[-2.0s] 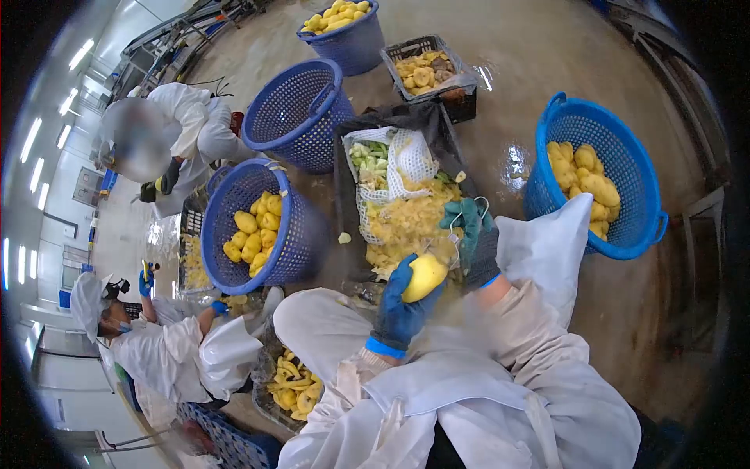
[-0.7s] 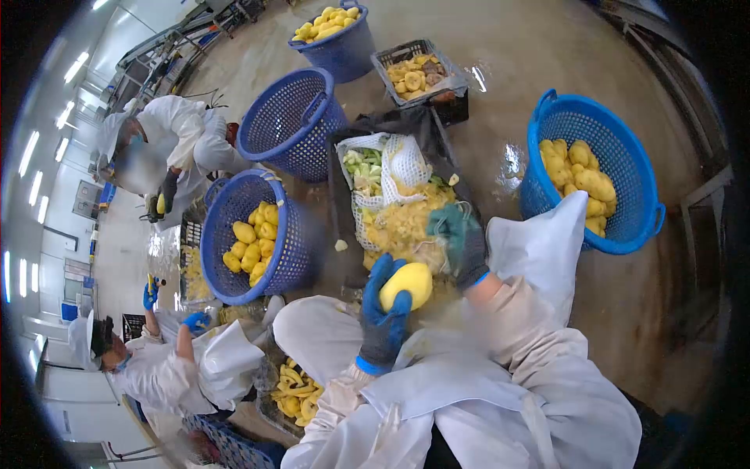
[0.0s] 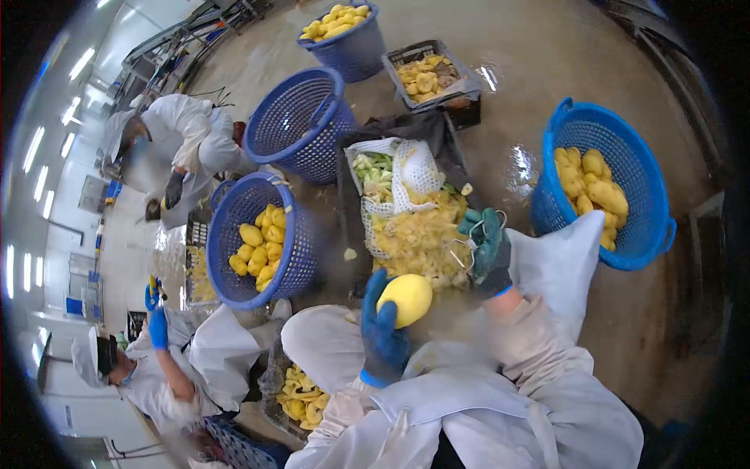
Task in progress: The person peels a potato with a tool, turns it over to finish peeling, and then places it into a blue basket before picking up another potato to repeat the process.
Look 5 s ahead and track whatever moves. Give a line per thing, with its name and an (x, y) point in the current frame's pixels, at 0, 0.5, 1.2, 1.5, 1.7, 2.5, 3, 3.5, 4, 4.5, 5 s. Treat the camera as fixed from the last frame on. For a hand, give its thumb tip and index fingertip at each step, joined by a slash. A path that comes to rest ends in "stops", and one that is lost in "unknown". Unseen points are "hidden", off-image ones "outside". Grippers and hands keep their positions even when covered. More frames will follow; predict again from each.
metal peeler: (471, 246) (466, 251) (442, 250) (438, 249) (438, 248) (431, 258) (412, 274) (426, 260) (440, 262) (456, 252) (453, 257)
yellow potato: (405, 300) (321, 173) hidden hidden hidden hidden hidden hidden hidden hidden hidden
yellow potato: hidden hidden hidden hidden hidden (258, 238) (388, 288) (398, 315) (413, 318) (428, 317) (429, 313)
left hand: (401, 305)/(389, 278) (303, 187)/(325, 171) (261, 258)/(257, 254) (292, 265)/(286, 257) (293, 266)/(286, 258) (239, 235)/(262, 220) (358, 280)/(382, 263) (374, 303)/(396, 290) (410, 327)/(414, 292) (437, 332)/(416, 293) (432, 328)/(418, 291)
right hand: (488, 213)/(470, 217) (481, 210)/(468, 216) (441, 214)/(436, 213) (433, 213)/(425, 222) (437, 216)/(428, 224) (432, 232)/(422, 232) (400, 264)/(388, 245) (422, 242)/(413, 243) (436, 238)/(427, 239) (452, 233)/(441, 234) (461, 233)/(455, 229)

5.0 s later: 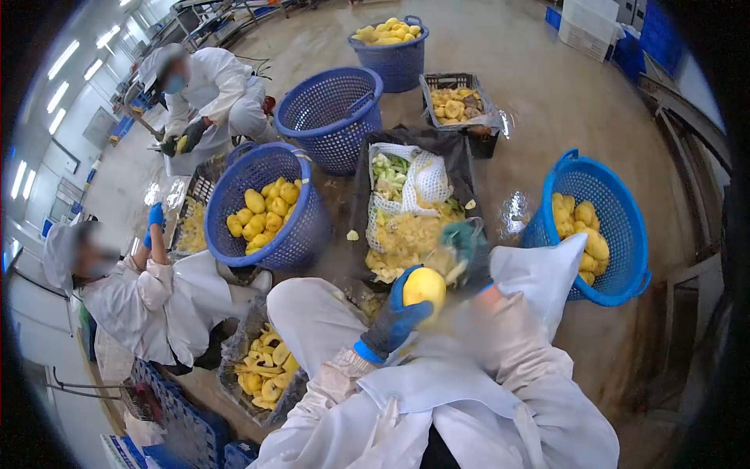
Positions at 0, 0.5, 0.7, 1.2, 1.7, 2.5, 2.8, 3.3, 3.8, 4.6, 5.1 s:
metal peeler: (451, 252) (444, 255) (457, 252) (455, 251) (456, 241) (435, 255) (442, 259) (440, 253) (433, 264) (449, 238) (461, 234)
yellow potato: (424, 292) (409, 283) (407, 282) (406, 282) (408, 283) (416, 285) (411, 283) (419, 290) (401, 274) (402, 292) (406, 291)
left hand: (426, 304)/(418, 271) (396, 271)/(412, 263) (389, 266)/(408, 258) (393, 273)/(405, 263) (395, 273)/(411, 264) (394, 272)/(422, 267) (389, 269)/(419, 266) (404, 282)/(420, 267) (401, 278)/(390, 254) (382, 275)/(414, 266) (383, 276)/(415, 266)
right hand: (463, 232)/(458, 229) (454, 232)/(440, 234) (462, 230)/(447, 234) (462, 225)/(446, 230) (466, 223)/(451, 225) (448, 228)/(437, 234) (461, 227)/(447, 226) (458, 226)/(445, 229) (455, 239)/(446, 238) (452, 219)/(442, 220) (467, 215)/(455, 217)

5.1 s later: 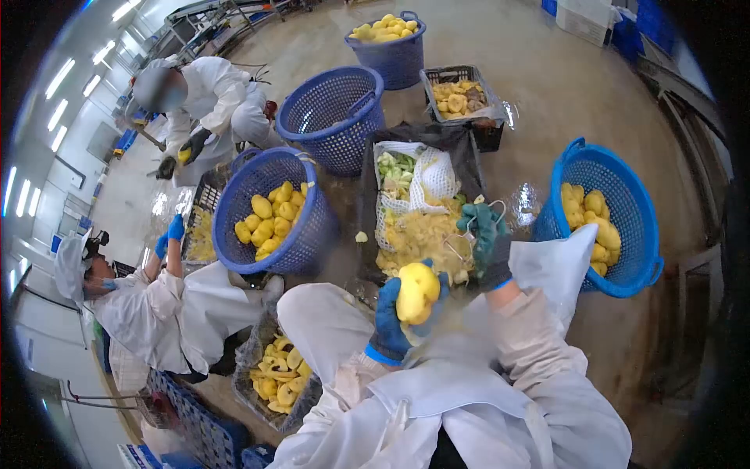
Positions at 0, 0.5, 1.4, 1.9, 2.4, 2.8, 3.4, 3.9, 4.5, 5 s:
metal peeler: (470, 232) (426, 274) (471, 233) (430, 283) (462, 247) (436, 274) (453, 257) (472, 238) stops
yellow potato: (416, 293) (420, 284) (424, 292) (426, 289) (421, 290) (431, 292) (418, 285) (420, 293) (431, 298) (428, 303)
left hand: (392, 279)/(424, 267) (397, 269)/(425, 263) (411, 278)/(423, 262) (436, 297)/(427, 266) (402, 274)/(428, 268) (411, 279)/(428, 273) (399, 279)/(423, 266) (400, 275)/(429, 269) (426, 301)/(440, 280) (422, 309)/(437, 284)
right hand: (475, 213)/(463, 214) (432, 239)/(423, 242) (478, 217)/(466, 220) (447, 248)/(441, 245) (461, 239)/(452, 236) (459, 235)/(448, 236) (467, 232)/(451, 231) (472, 229)/(460, 227) (474, 226)/(460, 229) (478, 219)/(461, 226)

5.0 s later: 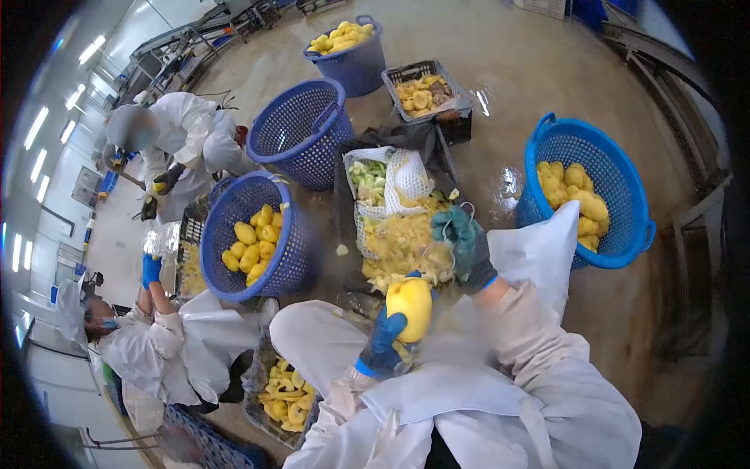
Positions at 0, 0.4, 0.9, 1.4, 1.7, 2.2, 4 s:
metal peeler: (445, 239) (421, 279) (421, 276) (431, 260) (419, 277) (422, 268) (424, 269)
yellow potato: (409, 308) (417, 301) (415, 295) (412, 298) (417, 295) (413, 299) (419, 310)
left hand: (401, 315)/(417, 288) (426, 315)/(410, 277) (432, 313)/(401, 273) (433, 313)/(398, 272) (434, 315)/(397, 273) (430, 316)/(387, 272) (435, 327)/(411, 287)
right hand: (447, 216)/(432, 225) (435, 230)/(423, 238) (431, 235)/(424, 238) (447, 230)/(434, 236) (434, 228)/(423, 238) (436, 227)/(424, 238) (422, 247)/(417, 251)

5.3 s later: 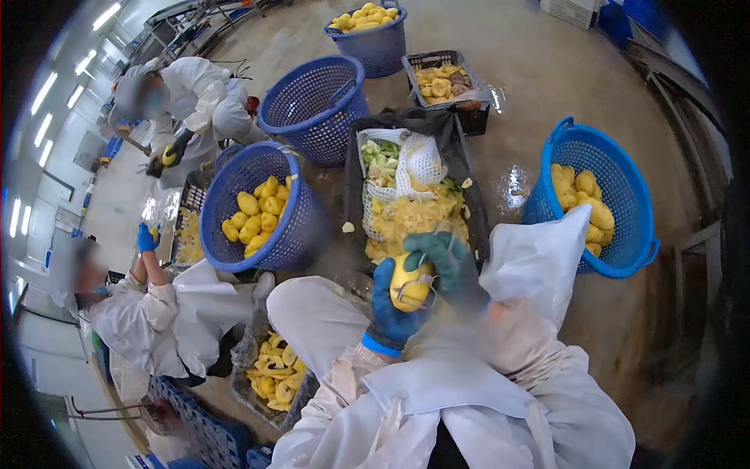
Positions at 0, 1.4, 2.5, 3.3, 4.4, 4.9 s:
metal peeler: (416, 281) (466, 236) (466, 229) (461, 229) (435, 236) (428, 202)
yellow potato: (410, 283) (409, 277) (405, 278) (403, 282) (399, 299) (394, 289)
left hand: (383, 265)/(415, 256) (387, 270)/(416, 256) (401, 280)/(398, 253) (380, 275)/(406, 259) (386, 279)/(415, 272) (395, 265)/(422, 264)
right hand: (437, 236)/(430, 235) (473, 216)/(458, 215) (468, 208)/(449, 210) (478, 201)/(457, 209) (432, 208)/(411, 218) (428, 190)/(417, 189)

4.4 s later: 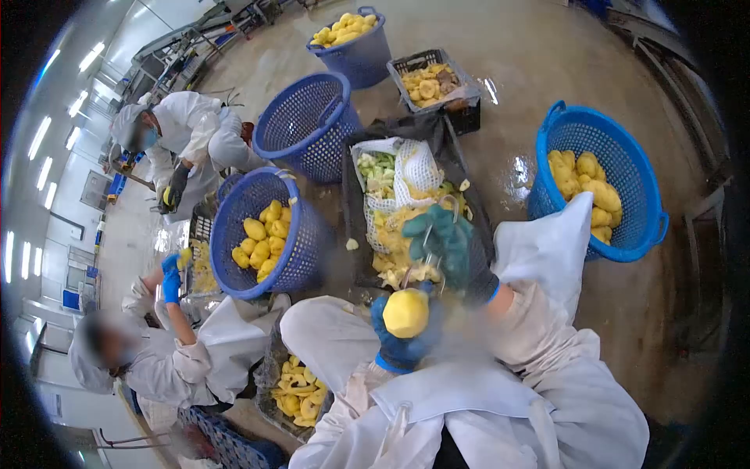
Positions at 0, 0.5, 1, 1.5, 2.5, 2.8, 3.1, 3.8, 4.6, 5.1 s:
metal peeler: (425, 254) (417, 220) (409, 196) (405, 223) (429, 200) (417, 217) (409, 217) (408, 226) (372, 273) (406, 263)
yellow potato: (405, 313) (399, 303) (389, 273) (399, 262) (293, 108) (281, 118) hidden hidden hidden hidden
yellow potato: hidden hidden hidden hidden hidden hidden hidden (276, 244) (388, 276) (395, 282)
left hand: (385, 299)/(415, 287) (394, 283)/(422, 279) (378, 261)/(414, 247) (390, 242)/(397, 232) (303, 141)/(310, 132) (280, 204)/(285, 197) (268, 262)/(264, 262) (275, 242)/(279, 244) (362, 262)/(385, 247) (367, 272)/(399, 258)
right hand: (419, 227)/(400, 238) (415, 207)/(405, 207) (408, 179)/(394, 191) (412, 179)/(393, 200) (432, 170)/(424, 181) (415, 197)/(412, 201) (409, 200)/(406, 205) (405, 209)/(400, 215) (369, 253)/(362, 240) (412, 236)/(405, 233)

